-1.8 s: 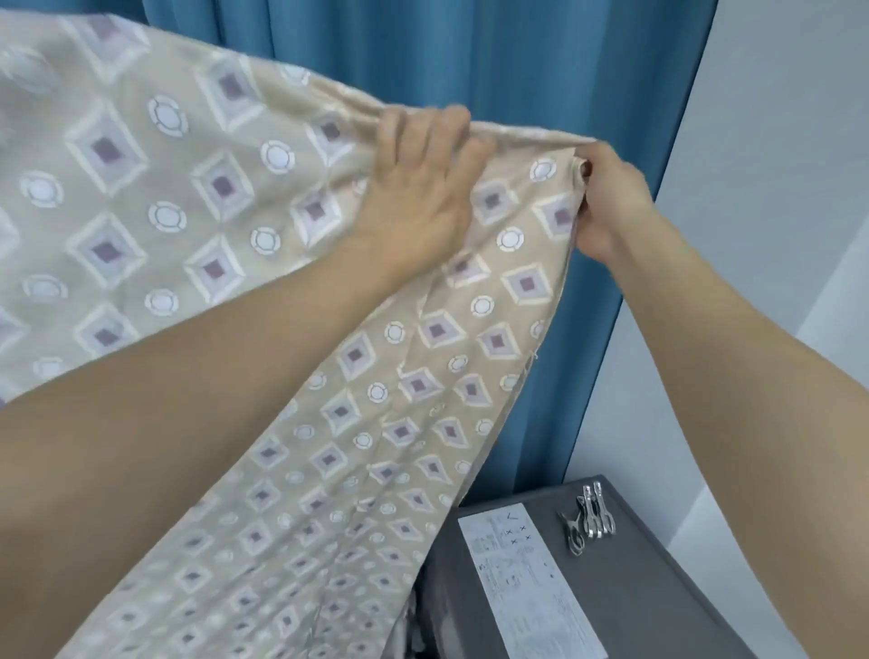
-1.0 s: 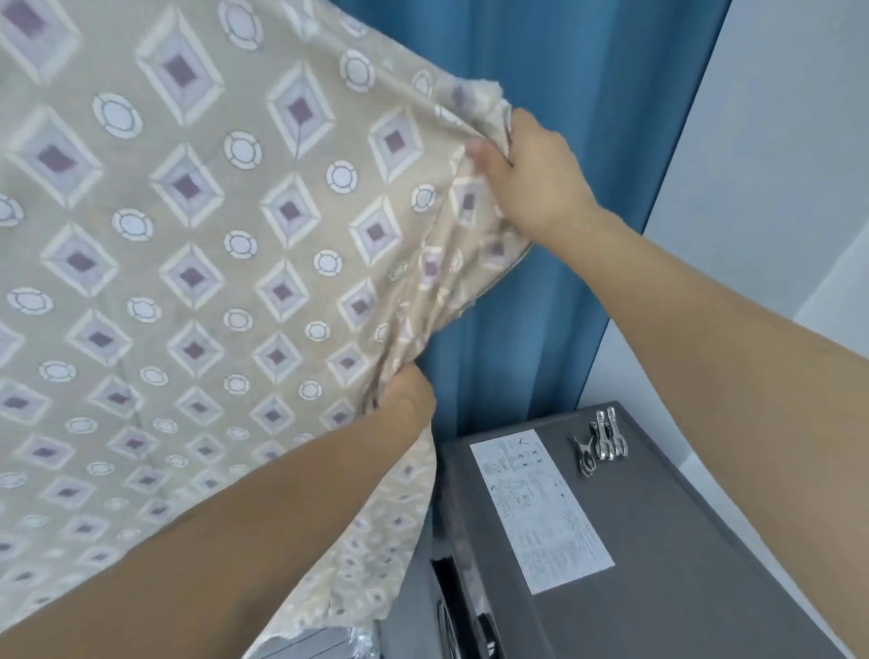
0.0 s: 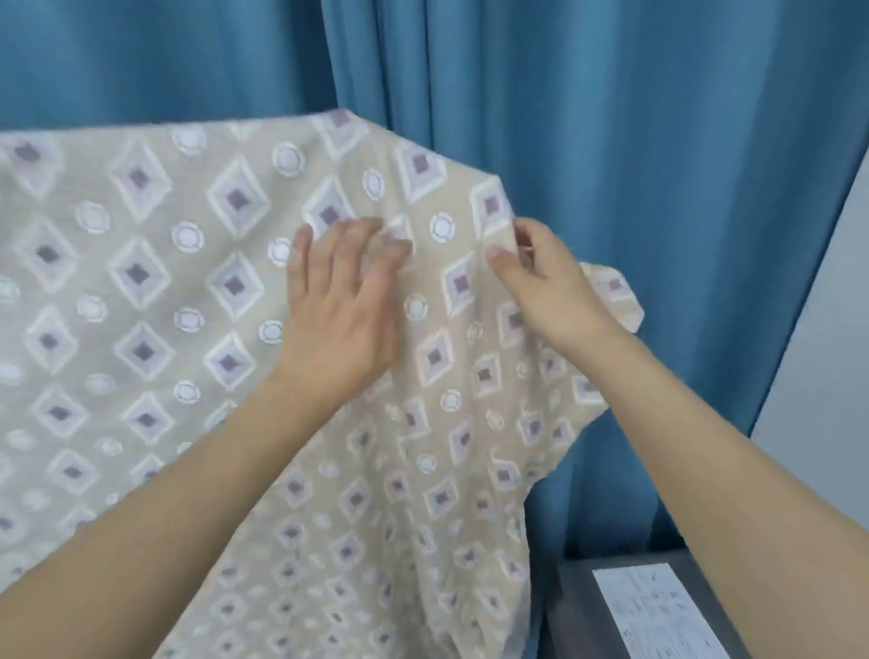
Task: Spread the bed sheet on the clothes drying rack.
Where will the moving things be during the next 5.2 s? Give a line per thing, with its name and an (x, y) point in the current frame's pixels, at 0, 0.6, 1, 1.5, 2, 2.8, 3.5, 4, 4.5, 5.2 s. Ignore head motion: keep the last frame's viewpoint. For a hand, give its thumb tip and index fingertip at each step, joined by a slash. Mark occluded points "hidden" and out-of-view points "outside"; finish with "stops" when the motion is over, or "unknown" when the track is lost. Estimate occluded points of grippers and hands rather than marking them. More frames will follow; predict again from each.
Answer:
beige patterned bed sheet: (312, 394) (292, 366) (355, 319) (270, 350) (300, 432) (318, 448) (369, 435) (389, 422) (336, 451) (218, 472)
left hand: (374, 299)/(392, 244) (244, 131)/(256, 139) (330, 48)/(334, 56) (423, 301)/(430, 260) (415, 602)/(421, 562) (456, 601)/(459, 607) (581, 619)/(513, 567) (597, 540)/(573, 537) (502, 541)/(500, 549) outside
right hand: (493, 244)/(501, 223) (523, 178)/(508, 181) (571, 55)/(570, 60) (532, 359)/(487, 362) (446, 553)/(478, 472) (474, 625)/(467, 578) (613, 476)/(597, 438) (650, 564)/(622, 495) (589, 547)/(599, 535) outside

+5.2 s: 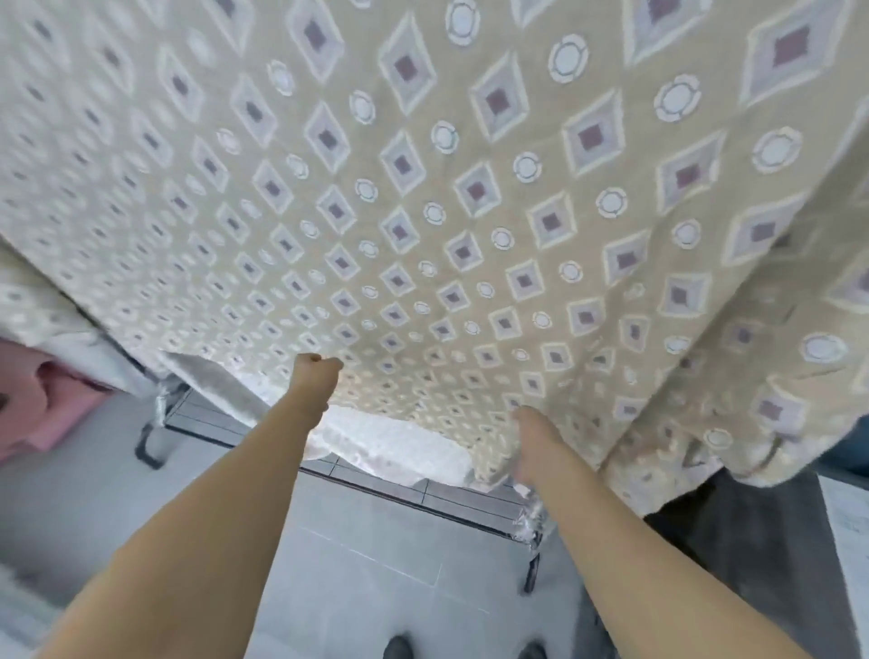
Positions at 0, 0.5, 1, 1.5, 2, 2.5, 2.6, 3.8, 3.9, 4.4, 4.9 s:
beige patterned bed sheet: (462, 231) (361, 226) (357, 286) (324, 319) (328, 343) (347, 361) (352, 359) (233, 234) (192, 213) (123, 226) (158, 271)
left hand: (338, 364)/(334, 363) (275, 358)/(270, 369) (278, 361)/(285, 380) (278, 381)/(265, 356) (285, 442)/(278, 413) (339, 472)/(339, 452) (349, 472)/(349, 458) (104, 418)/(105, 409) (64, 419)/(75, 414) (50, 357)/(46, 349) (118, 359)/(123, 360)
right hand: (509, 419)/(504, 427) (363, 356)/(373, 358) (343, 409)/(349, 385) (339, 413)/(338, 384) (342, 432)/(337, 427) (388, 459)/(387, 459) (397, 463)/(397, 465) (214, 408)/(215, 393) (178, 403)/(182, 391) (118, 349)/(147, 341) (166, 323)/(176, 332)

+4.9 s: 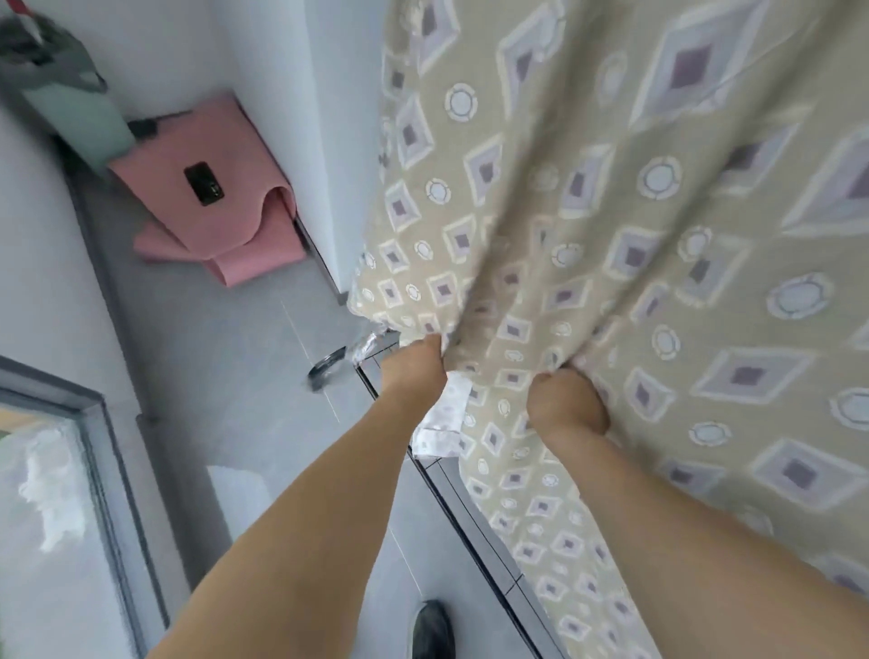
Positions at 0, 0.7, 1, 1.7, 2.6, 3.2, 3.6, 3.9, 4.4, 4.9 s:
beige patterned bed sheet: (625, 285) (562, 309) (652, 259) outside hidden hidden hidden hidden hidden hidden
left hand: (430, 353)/(429, 350) (395, 412)/(389, 405) (348, 367)/(353, 355) unknown
right hand: (556, 375)/(549, 389) (511, 460)/(513, 465) (504, 427)/(507, 439) unknown

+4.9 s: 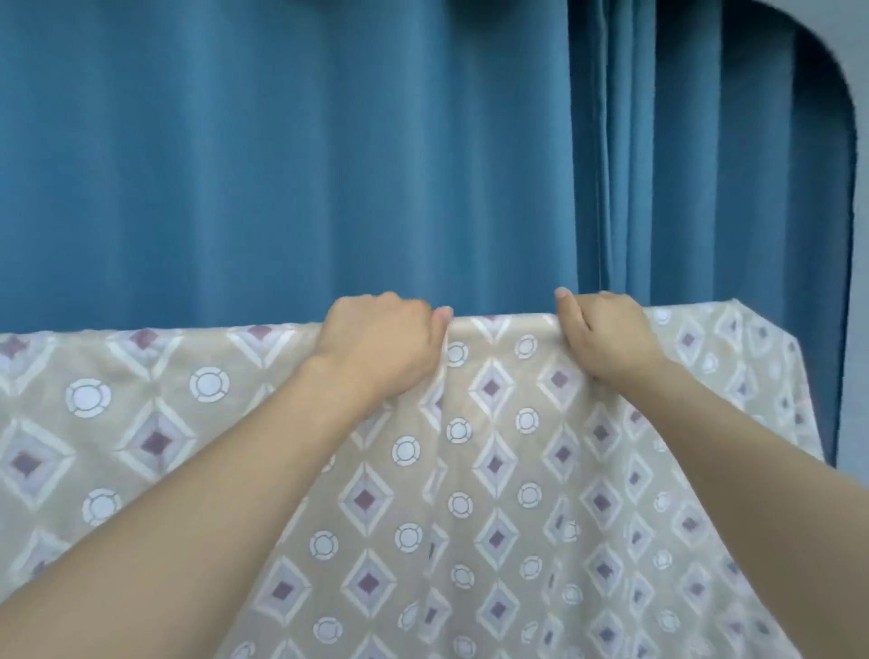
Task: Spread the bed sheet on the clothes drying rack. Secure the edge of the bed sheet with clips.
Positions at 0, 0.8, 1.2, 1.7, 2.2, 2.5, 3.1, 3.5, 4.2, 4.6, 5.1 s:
beige patterned bed sheet: (434, 489) (581, 445) (648, 435) (691, 441) (667, 470) (667, 476) (676, 493) (494, 471) stops
left hand: (444, 300)/(412, 329) (645, 296)/(626, 302) (684, 299)/(694, 302) (756, 292)/(735, 308) (777, 331)/(766, 319) (802, 395)/(802, 364) (833, 485)/(823, 471) outside outside outside outside
right hand: (565, 286)/(589, 332) (741, 289)/(732, 317) (763, 322)/(749, 337) (821, 373)/(782, 351) (826, 421)/(824, 426) (844, 524)/(838, 524) outside outside outside outside outside

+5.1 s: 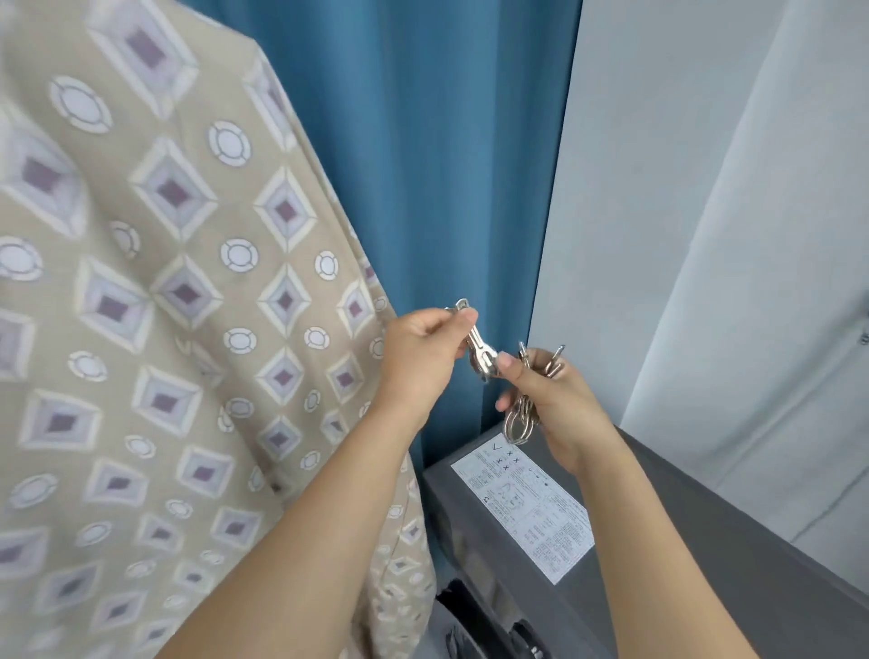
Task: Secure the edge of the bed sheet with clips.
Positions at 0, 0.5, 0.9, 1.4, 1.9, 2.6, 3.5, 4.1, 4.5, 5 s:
metal clip: (475, 342) (408, 234) outside outside outside outside hidden hidden hidden hidden
metal clip: (520, 401) (449, 312) (97, 35) outside outside outside hidden hidden hidden hidden
metal clip: (535, 390) (474, 296) outside outside outside outside hidden hidden hidden hidden
left hand: (470, 309)/(475, 335) (431, 138)/(413, 184) outside unknown
right hand: (495, 356)/(503, 365) (430, 252)/(445, 262) outside outside outside outside unknown

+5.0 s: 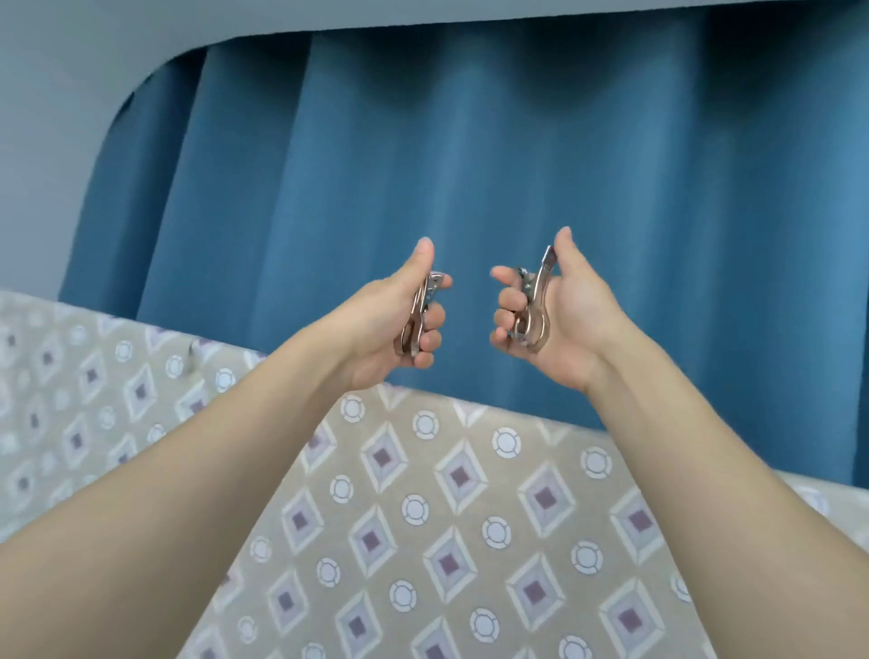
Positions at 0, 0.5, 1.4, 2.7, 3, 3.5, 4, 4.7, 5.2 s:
beige patterned bed sheet: (421, 516) (421, 516) (421, 516) (421, 516) (421, 516) (421, 516) (421, 516) (421, 516) (170, 529)
metal clip: (418, 317) (268, 279) (47, 234) outside outside outside outside stops
metal clip: (534, 302) (373, 290) (125, 266) (68, 281) (76, 283) (80, 279) outside outside outside
left hand: (435, 239)/(455, 289) (297, 225)/(312, 253) (86, 211)/(92, 227) outside/(4, 274) outside/(19, 270) (14, 292)/(33, 299) outside outside outside
right hand: (561, 222)/(498, 272) (372, 217)/(351, 263) (74, 239)/(96, 260) (45, 287)/(44, 294) (55, 286)/(55, 291) (80, 281)/(71, 273) outside outside outside

